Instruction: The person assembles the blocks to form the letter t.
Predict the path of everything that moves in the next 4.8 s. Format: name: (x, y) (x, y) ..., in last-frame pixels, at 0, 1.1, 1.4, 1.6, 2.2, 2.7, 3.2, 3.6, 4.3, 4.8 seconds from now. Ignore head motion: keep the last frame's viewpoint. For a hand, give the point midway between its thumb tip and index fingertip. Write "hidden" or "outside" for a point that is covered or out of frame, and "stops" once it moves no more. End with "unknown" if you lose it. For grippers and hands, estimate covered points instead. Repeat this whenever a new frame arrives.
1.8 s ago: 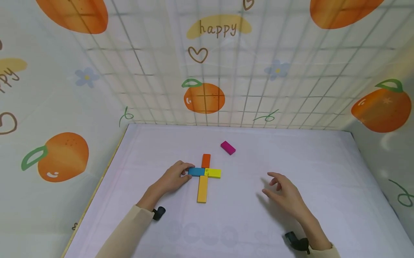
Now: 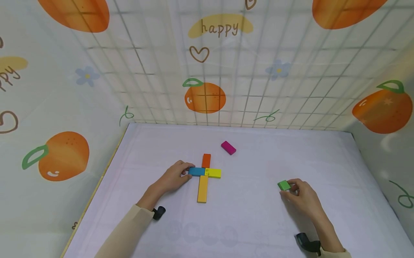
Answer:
green square block: (284, 186) (271, 182) (261, 182) (257, 182) (242, 185) (229, 189) (220, 196) (214, 203) (209, 209) (207, 211)
right hand: (283, 187) (270, 183) (261, 183) (256, 183) (240, 187) (228, 191) (220, 199) (214, 205) (208, 211) (206, 213)

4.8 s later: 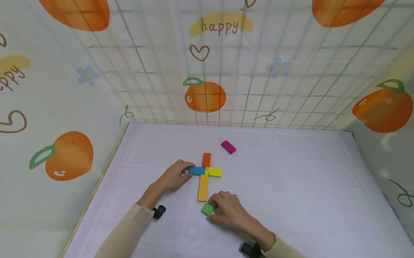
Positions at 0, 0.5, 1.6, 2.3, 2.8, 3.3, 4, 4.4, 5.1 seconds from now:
right hand: (207, 211) (206, 211) (206, 210) (217, 193) (227, 174) (232, 157) (231, 148) stops

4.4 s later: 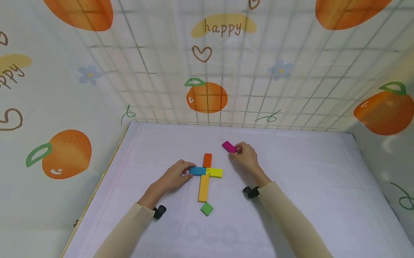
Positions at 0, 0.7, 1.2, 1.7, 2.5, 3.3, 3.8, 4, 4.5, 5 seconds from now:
magenta rectangular block: (230, 147) (230, 147) (232, 149) (236, 153) (238, 173) (233, 193) (228, 206) (226, 210) (223, 214) hidden
right hand: (231, 151) (231, 151) (234, 152) (239, 156) (242, 177) (237, 196) (231, 208) (230, 212) (227, 216) unknown

